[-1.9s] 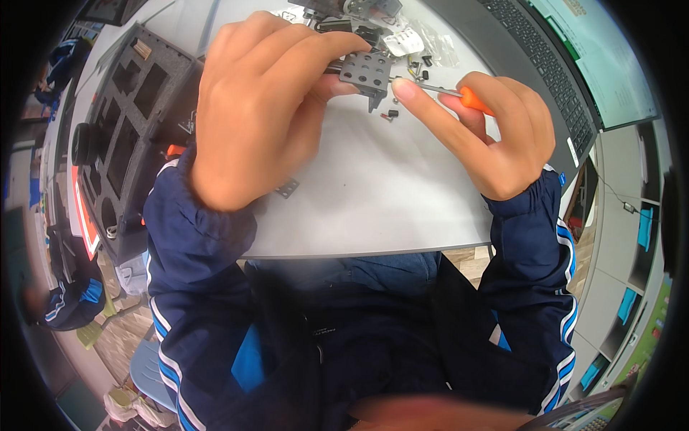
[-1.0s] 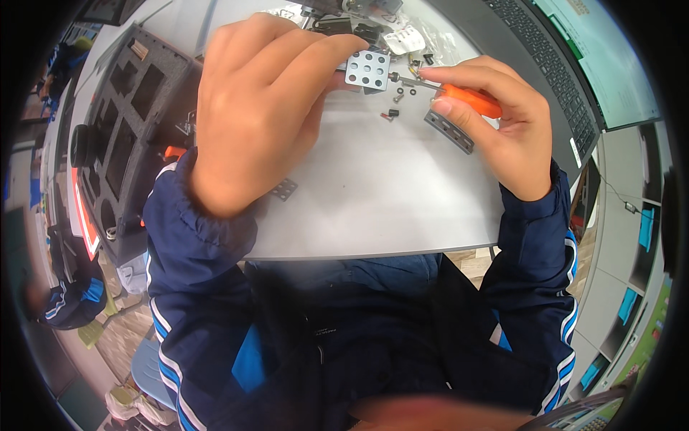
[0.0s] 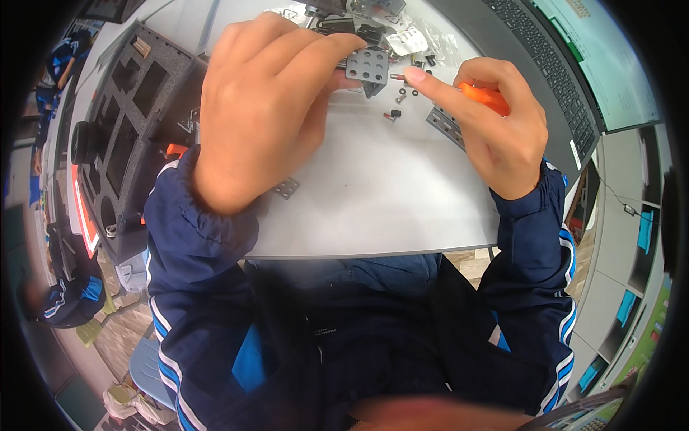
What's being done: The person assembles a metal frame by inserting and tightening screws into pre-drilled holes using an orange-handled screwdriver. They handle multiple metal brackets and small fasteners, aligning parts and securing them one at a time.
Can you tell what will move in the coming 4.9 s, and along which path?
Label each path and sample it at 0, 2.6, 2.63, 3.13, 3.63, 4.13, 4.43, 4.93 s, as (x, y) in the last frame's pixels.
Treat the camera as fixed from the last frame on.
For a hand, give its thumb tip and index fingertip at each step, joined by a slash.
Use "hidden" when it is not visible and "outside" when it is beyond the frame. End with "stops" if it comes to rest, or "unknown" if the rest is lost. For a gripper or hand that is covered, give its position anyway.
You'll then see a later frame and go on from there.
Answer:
right hand: (465, 102)/(412, 72) (452, 97)/(411, 77) (452, 99)/(410, 78) (448, 101)/(409, 79) (447, 102)/(408, 79) (449, 102)/(409, 80) (447, 102)/(408, 81) (451, 105)/(410, 88)

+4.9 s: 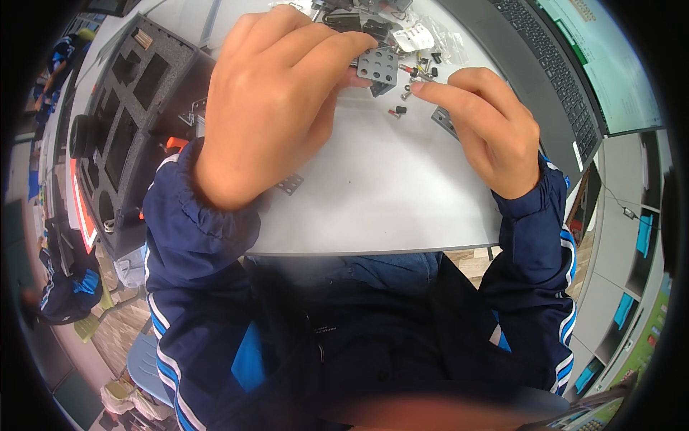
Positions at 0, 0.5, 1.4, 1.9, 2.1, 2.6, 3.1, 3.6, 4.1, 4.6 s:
perforated metal frame assembly: (369, 64) (371, 65) (373, 68) (372, 69) (373, 70) (381, 70) (348, 37) (352, 43) (357, 47) (363, 52)
orange-handled screwdriver: (461, 92) (466, 89) hidden hidden (467, 76) (470, 78) (440, 52) (434, 87) (436, 94) (438, 102)
left hand: (331, 69)/(374, 45) (332, 66)/(376, 42) (343, 72)/(364, 43) (339, 69)/(363, 44) (342, 70)/(363, 43) (345, 68)/(367, 43) (303, 42)/(342, 15) (306, 59)/(346, 34) (295, 62)/(342, 35) (306, 61)/(342, 43)
right hand: (456, 103)/(417, 84) (455, 96)/(422, 77) (460, 74)/(442, 76) (458, 72)/(435, 67) (452, 66)/(433, 61) (449, 77)/(430, 66) (436, 52)/(428, 55) (418, 70)/(413, 101) (419, 68)/(430, 107) (423, 71)/(440, 114)

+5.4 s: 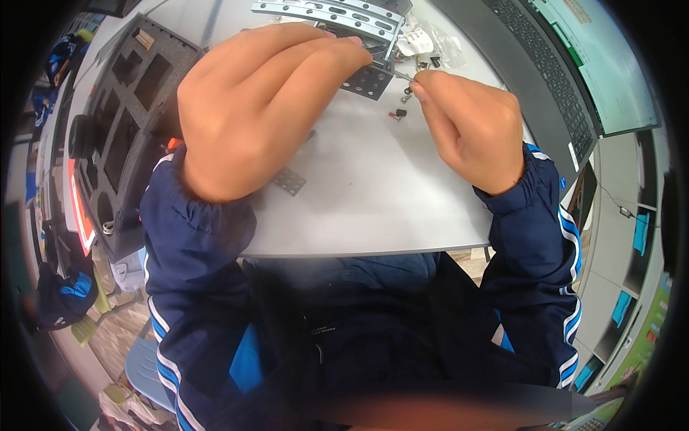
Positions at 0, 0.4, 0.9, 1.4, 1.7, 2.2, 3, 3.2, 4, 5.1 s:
perforated metal frame assembly: (362, 58) (360, 54) (362, 53) (362, 54) (363, 57) (346, 41) (338, 40) (342, 37) (343, 51) (358, 94)
orange-handled screwdriver: (433, 91) (442, 74) (447, 73) (440, 76) (438, 69) (438, 70) (444, 83) (442, 83) (452, 90) (433, 133)
left hand: (312, 64)/(353, 41) (317, 62)/(354, 36) (313, 58)/(354, 40) (314, 59)/(358, 38) (316, 67)/(361, 46) (292, 51)/(331, 20) (315, 49)/(329, 16) (339, 59)/(339, 13) (346, 76)/(356, 21) (342, 105)/(355, 68)
right hand: (413, 92)/(417, 87) (430, 79)/(410, 47) (433, 76)/(428, 57) (424, 80)/(424, 63) (423, 73)/(416, 58) (430, 69)/(415, 62) (429, 78)/(416, 69) (425, 81)/(414, 71) (432, 87)/(416, 74) (422, 115)/(413, 157)

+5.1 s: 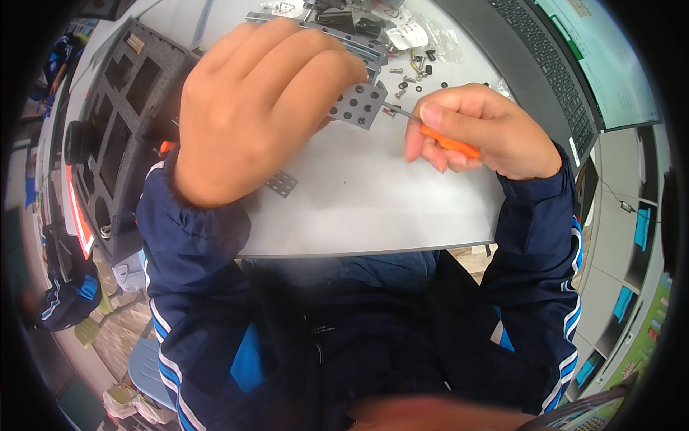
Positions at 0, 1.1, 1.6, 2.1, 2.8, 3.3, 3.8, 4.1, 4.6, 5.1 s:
perforated metal frame assembly: (349, 91) (332, 61) (330, 65) (333, 69) (332, 65) (335, 78) (335, 78) (337, 78) (328, 66) (327, 65)
orange-handled screwdriver: (428, 129) (415, 77) (416, 82) (422, 96) (428, 89) (425, 103) (417, 100) (423, 101) (418, 81) (413, 75)
screw with black spacer: hidden hidden hidden hidden hidden (367, 82) (365, 81) (368, 81) (360, 67) (357, 65)
left hand: (333, 102)/(344, 65) (340, 82)/(326, 42) (339, 85)/(325, 44) (341, 90)/(329, 48) (340, 86)/(330, 42) (336, 96)/(333, 57) (334, 96)/(328, 56) (337, 94)/(330, 56) (331, 88)/(319, 49) (334, 86)/(320, 46)
right hand: (416, 111)/(409, 154) (417, 88)/(424, 76) (416, 93)/(425, 74) (417, 92)/(426, 77) (407, 86)/(404, 81) (412, 91)/(395, 107) (400, 107)/(384, 86) (403, 103)/(407, 96) (407, 91)/(407, 62) (408, 86)/(415, 71)

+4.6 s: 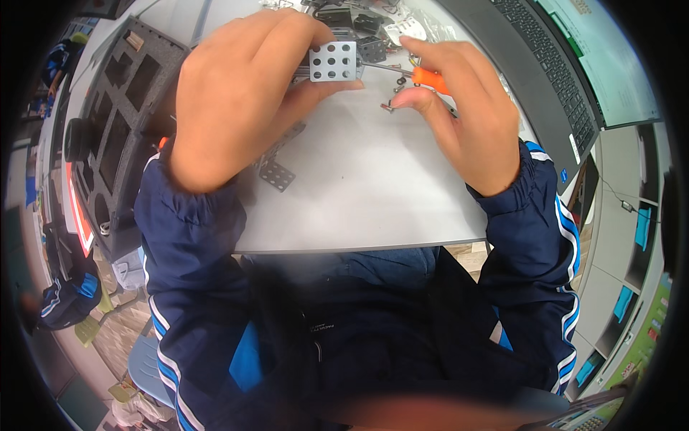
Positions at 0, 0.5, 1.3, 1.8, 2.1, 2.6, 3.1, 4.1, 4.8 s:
perforated metal frame assembly: (326, 60) (325, 59) (328, 65) (330, 66) (332, 66) (332, 67) (329, 64) (334, 79) (335, 78)
orange-handled screwdriver: (417, 75) (412, 69) (415, 80) (416, 81) (420, 72) (431, 76) (423, 79) (423, 91) (419, 78)
screw with black spacer: (358, 61) (356, 60) (360, 66) (361, 68) (364, 66) (364, 67) (360, 65) (367, 80) (367, 78)
left hand: (329, 82)/(316, 43) (333, 80)/(318, 40) (333, 81)/(320, 45) (333, 82)/(318, 49) (335, 80)/(322, 48) (335, 82)/(323, 47) (334, 81)/(317, 46) (335, 91)/(325, 58) (333, 91)/(324, 58)
right hand: (406, 85)/(406, 56) (407, 80)/(414, 65) (407, 89)/(411, 73) (406, 88)/(413, 74) (423, 76)/(401, 52) (412, 82)/(393, 46) (431, 71)/(415, 65) (423, 75)/(404, 80) (409, 84)/(409, 53)

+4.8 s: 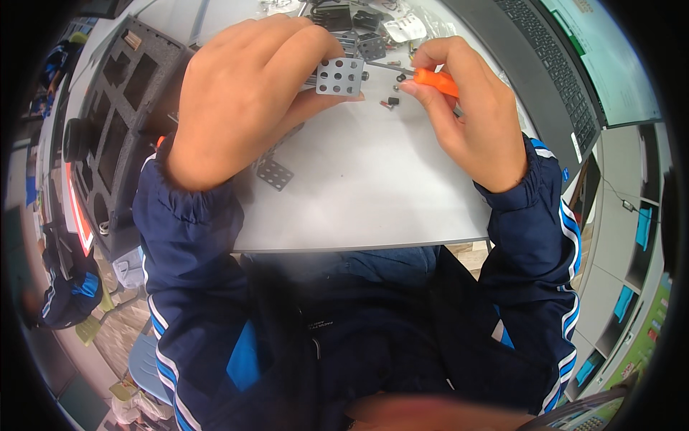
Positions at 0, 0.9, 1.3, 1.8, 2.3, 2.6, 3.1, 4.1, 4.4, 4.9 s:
perforated metal frame assembly: (333, 75) (328, 68) (329, 69) (332, 69) (334, 69) (326, 61) (332, 72) stops
screw with black spacer: (365, 75) (361, 68) (361, 70) (365, 69) (366, 69) (359, 60) (366, 72) stops
left hand: (331, 88)/(321, 56) (330, 81)/(318, 49) (330, 81)/(318, 49) (332, 85)/(319, 50) (337, 82)/(323, 51) (328, 77)/(312, 45) (331, 89)/(319, 57) (335, 85)/(323, 48) (329, 85)/(316, 50) (332, 83)/(321, 49)
right hand: (408, 81)/(408, 50) (413, 80)/(403, 74) (414, 81)/(405, 74) (408, 88)/(403, 77) (419, 84)/(406, 70) (412, 72)/(405, 53) (414, 85)/(414, 68) (409, 91)/(396, 61) (408, 91)/(394, 56) (410, 87)/(379, 50)

